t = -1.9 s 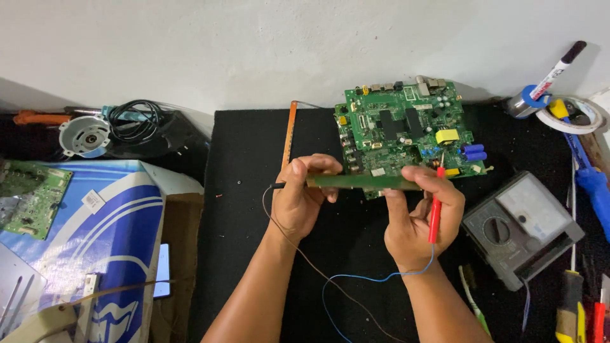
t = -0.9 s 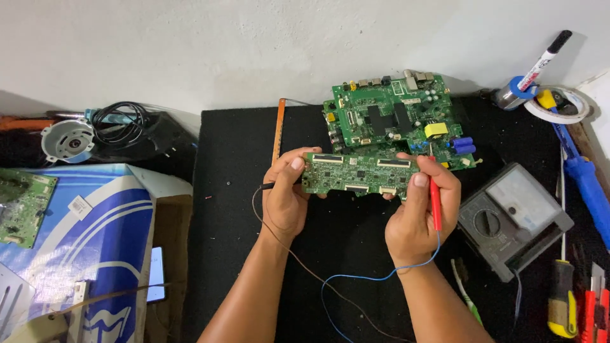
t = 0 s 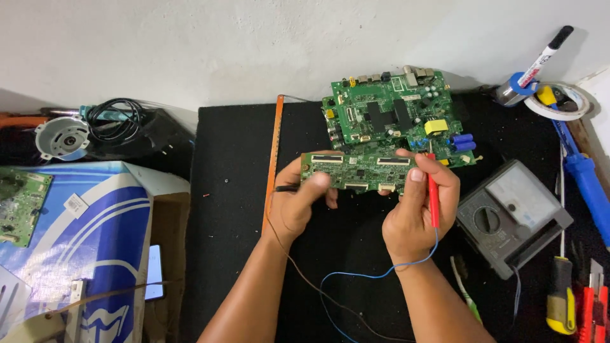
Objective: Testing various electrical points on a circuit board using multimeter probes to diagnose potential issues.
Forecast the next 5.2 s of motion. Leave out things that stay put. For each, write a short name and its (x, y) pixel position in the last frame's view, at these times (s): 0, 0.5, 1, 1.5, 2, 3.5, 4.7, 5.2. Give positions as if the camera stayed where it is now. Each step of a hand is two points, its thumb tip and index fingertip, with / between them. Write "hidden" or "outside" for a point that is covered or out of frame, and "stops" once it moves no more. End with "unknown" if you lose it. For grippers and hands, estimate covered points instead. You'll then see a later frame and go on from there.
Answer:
narrow green circuit board: (359, 171) (354, 169) (347, 162) (346, 162) (340, 158) (347, 127) (338, 134) (343, 134)
black multimeter probe: (287, 189) (286, 184) (282, 183) (284, 183) (293, 183) (300, 175) (298, 167) (298, 167)
red multimeter probe: (434, 191) (434, 192) (431, 192) (431, 192) (427, 192) (412, 193) (392, 201) (388, 201)
left hand: (327, 177)/(336, 162) (330, 171)/(327, 175) (318, 165)/(318, 164) (321, 165)/(322, 166) (333, 179)/(331, 172) (331, 178)/(331, 162) (327, 165)/(330, 158) (327, 166)/(331, 158)
right hand: (422, 172)/(423, 161) (415, 177)/(422, 163) (399, 181)/(414, 164) (399, 180)/(412, 163) (390, 180)/(409, 161) (378, 177)/(391, 166) (383, 190)/(378, 175) (366, 189)/(370, 181)

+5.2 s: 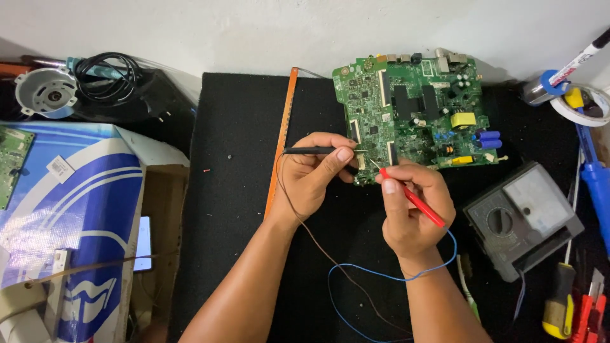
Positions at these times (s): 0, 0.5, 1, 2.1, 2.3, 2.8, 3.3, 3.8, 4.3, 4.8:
left hand: (348, 151)/(352, 143) (344, 149)/(348, 143) (342, 147)/(347, 141) (349, 153)/(350, 146) (349, 154)/(349, 146) (348, 154)/(349, 149) (346, 152)/(341, 147) stops
right hand: (389, 180)/(393, 172) (391, 178)/(394, 173) (389, 178)/(393, 175) (382, 173)/(387, 167) (381, 173)/(386, 167) (380, 171)/(383, 166) (383, 172)/(386, 167) (386, 172)/(390, 168) stops

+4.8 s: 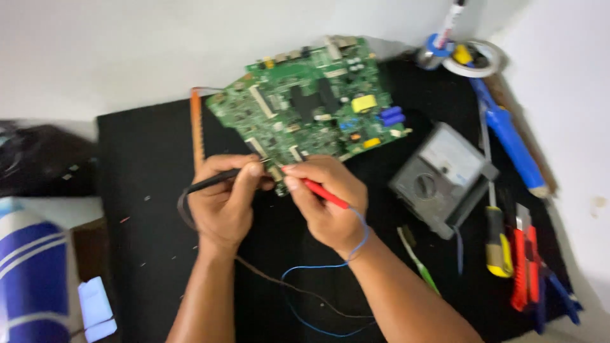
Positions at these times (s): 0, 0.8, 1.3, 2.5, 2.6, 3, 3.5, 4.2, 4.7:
narrow green circuit board: (260, 129) (263, 133) (264, 133) (264, 128) (270, 126) (277, 122) (282, 116) (275, 121) (275, 120)
red multimeter probe: (315, 188) (327, 186) (327, 186) (327, 188) (330, 187) (337, 180) (348, 165) (339, 166) (338, 169)
left hand: (256, 167)/(250, 163) (259, 167)/(257, 158) (258, 167)/(257, 158) (246, 162)/(256, 156) (241, 162)/(254, 155) (246, 163)/(257, 156) (258, 169)/(261, 149) (262, 174)/(263, 157) (258, 169)/(258, 154)
right hand: (291, 175)/(289, 171) (296, 174)/(309, 166) (303, 174)/(306, 168) (283, 177)/(306, 166) (285, 178)/(310, 165) (292, 171)/(319, 154) (302, 162)/(330, 144) (305, 163)/(320, 148) (298, 165)/(318, 149)

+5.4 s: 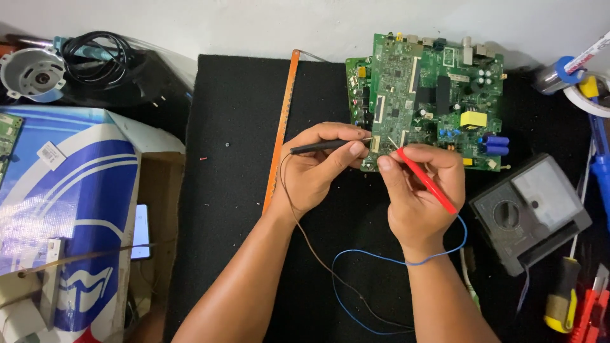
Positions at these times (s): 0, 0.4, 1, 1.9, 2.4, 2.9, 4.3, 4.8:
narrow green circuit board: (395, 102) (390, 114) (385, 120) (390, 112) stops
left hand: (357, 145)/(357, 133) (359, 147)/(359, 137) (357, 146)/(352, 138) (357, 149)/(353, 142) (356, 150)/(351, 141) (358, 152)/(353, 143) stops
right hand: (386, 157)/(414, 152) (387, 160)/(409, 156) (392, 158)/(405, 154) (394, 165)/(399, 162) (393, 166)/(396, 164) (393, 165)/(395, 164) (399, 164)/(397, 164) (403, 163)/(403, 161)

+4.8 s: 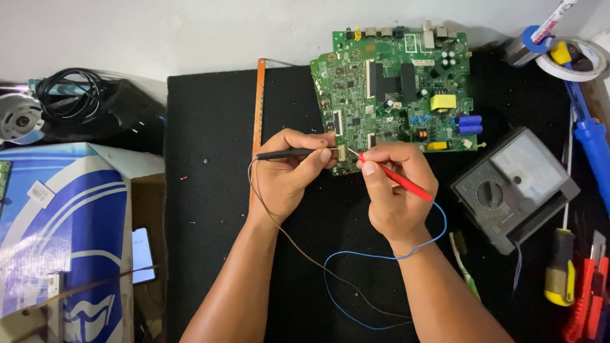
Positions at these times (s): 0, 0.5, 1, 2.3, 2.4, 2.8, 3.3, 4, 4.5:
red multimeter probe: (395, 176) (394, 174) (394, 174) (394, 174) (394, 174) (394, 174) (397, 174) (394, 169) (401, 161)

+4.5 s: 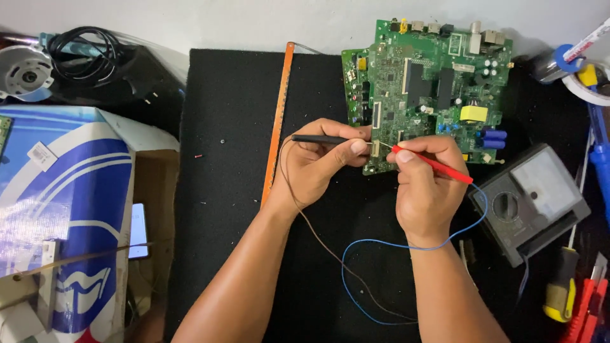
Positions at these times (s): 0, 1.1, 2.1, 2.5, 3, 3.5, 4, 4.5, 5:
left hand: (364, 144)/(361, 134) (361, 146)/(359, 138) (366, 144)/(363, 137) (363, 143)/(362, 136) (365, 145)/(363, 136) (364, 146)/(360, 139) (355, 146)/(347, 142) (365, 147)/(360, 141) (364, 142)/(360, 138)
right hand: (402, 149)/(404, 148) (406, 150)/(410, 148) (404, 151)/(409, 147) (399, 153)/(403, 149) (398, 153)/(401, 151) (402, 156)/(405, 154) (414, 156)/(416, 154) (403, 157)/(402, 154) (395, 154)/(398, 150)

